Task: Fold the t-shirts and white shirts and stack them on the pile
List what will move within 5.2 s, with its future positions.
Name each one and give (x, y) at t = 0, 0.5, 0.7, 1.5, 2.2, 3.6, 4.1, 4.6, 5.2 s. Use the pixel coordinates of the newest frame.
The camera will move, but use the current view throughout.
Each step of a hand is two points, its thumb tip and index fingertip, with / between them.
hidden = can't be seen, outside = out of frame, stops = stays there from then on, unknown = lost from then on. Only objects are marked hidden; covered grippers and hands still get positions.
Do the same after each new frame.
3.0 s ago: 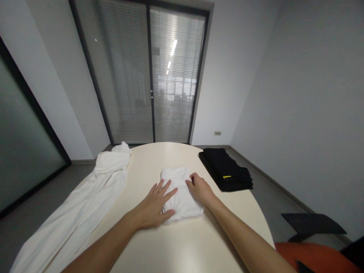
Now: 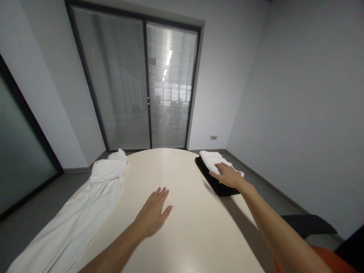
loose white t-shirt: (80, 215) (80, 215) (80, 215) (104, 215) (125, 215) (168, 220) (176, 223) stops
right hand: (210, 172)/(214, 164) (208, 166)/(210, 157) (196, 169)/(197, 158) (180, 183)/(178, 177) (177, 189)/(175, 186) (179, 189)/(177, 177) (178, 186)/(182, 179) (183, 185)/(184, 186) (178, 183)/(175, 179)

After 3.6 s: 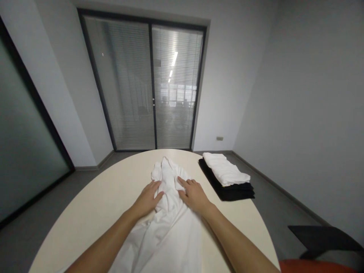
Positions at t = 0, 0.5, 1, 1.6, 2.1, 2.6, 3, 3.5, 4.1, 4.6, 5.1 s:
loose white t-shirt: (166, 224) (174, 228) (174, 226) (173, 227) (174, 228) (174, 228) (172, 224) (170, 225) (170, 226) (169, 224) (163, 220)
left hand: (162, 193)/(162, 183) (167, 195)/(171, 194) (159, 190)/(154, 176) (155, 181)/(153, 173) (161, 193)/(165, 182) (164, 198)/(167, 189) (143, 175)/(142, 173) (155, 186)/(154, 174) unknown
right hand: (180, 192)/(178, 179) (179, 189)/(184, 181) (184, 188)/(185, 189) (179, 186)/(176, 181) (185, 178)/(185, 178) (191, 174)/(190, 175) (189, 177)/(196, 169) (176, 189)/(177, 181) (179, 195)/(181, 184) (179, 194)/(182, 184) (184, 186)/(182, 179)

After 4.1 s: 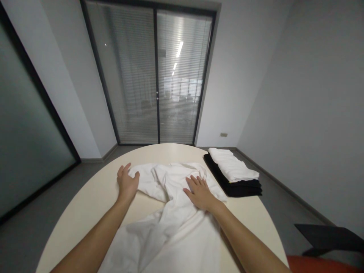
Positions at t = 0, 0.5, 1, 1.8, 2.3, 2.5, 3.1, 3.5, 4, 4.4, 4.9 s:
loose white t-shirt: (176, 220) (176, 218) (169, 214) (166, 209) (164, 208) (164, 211) (165, 213) (164, 210) (167, 207) (168, 213) (168, 214)
right hand: (184, 190)/(187, 179) (184, 189)/(187, 179) (189, 181)/(187, 173) (180, 187)/(182, 176) (176, 202)/(176, 200) (176, 214)/(177, 215) (177, 187)/(175, 175) (168, 171)/(168, 169) (168, 170)/(170, 165) (165, 188)/(172, 169) (175, 167)/(177, 167)

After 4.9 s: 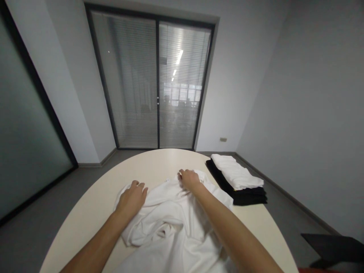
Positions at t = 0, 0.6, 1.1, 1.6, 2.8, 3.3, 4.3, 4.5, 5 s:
loose white t-shirt: (175, 225) (176, 223) (175, 220) (174, 220) (171, 213) stops
left hand: (147, 187)/(145, 190) (136, 178)/(132, 172) (149, 191)/(146, 182) (150, 194)/(147, 192) (136, 182)/(135, 177) (140, 185)/(139, 181) (135, 186)/(132, 186) (141, 189)/(140, 191) (132, 183)/(134, 179)
right hand: (180, 175)/(181, 175) (183, 171)/(186, 159) (179, 184)/(179, 177) (177, 193)/(185, 183) (179, 194)/(186, 182) (182, 186)/(183, 180) (183, 202)/(178, 197) stops

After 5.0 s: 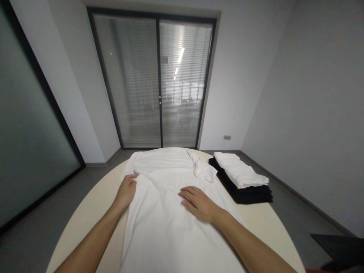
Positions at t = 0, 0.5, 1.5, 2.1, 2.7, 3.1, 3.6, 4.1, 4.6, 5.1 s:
loose white t-shirt: (172, 208) (171, 208) (169, 208) (170, 207) (168, 207) (168, 207) (169, 207) (170, 203) (171, 197) (172, 198)
left hand: (133, 181)/(136, 177) (130, 178)/(129, 176) (127, 185)/(125, 177) (134, 187)/(135, 179) (129, 176)/(119, 172) (124, 173)/(114, 171) (143, 179)/(139, 173) (157, 184)/(147, 176) (160, 175)/(150, 169) (161, 175)/(153, 168)
right hand: (184, 202)/(178, 196) (182, 211)/(178, 194) (182, 216)/(177, 194) stops

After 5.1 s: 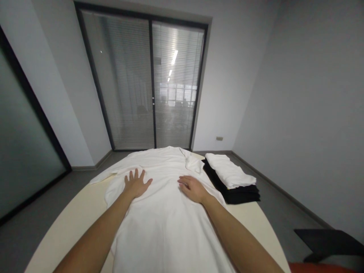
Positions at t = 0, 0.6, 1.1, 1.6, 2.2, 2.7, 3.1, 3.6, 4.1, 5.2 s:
loose white t-shirt: (162, 202) (162, 203) (161, 205) (164, 198) (166, 195) (167, 195) (161, 211) (160, 211) (160, 211) (158, 215)
left hand: (151, 179)/(143, 171) (147, 177)/(142, 171) (130, 175)/(133, 172) (140, 184)/(141, 184) (154, 210)/(157, 195) (149, 187)/(145, 197) (124, 176)/(129, 187) (136, 198)/(131, 188) (135, 190)/(129, 184) (128, 195)/(124, 188)
right hand: (180, 185)/(178, 182) (165, 212)/(161, 208) outside/(140, 262) (169, 219)/(157, 211) (172, 191)/(169, 198) (163, 205)/(164, 194) outside outside outside (169, 225)/(163, 211)

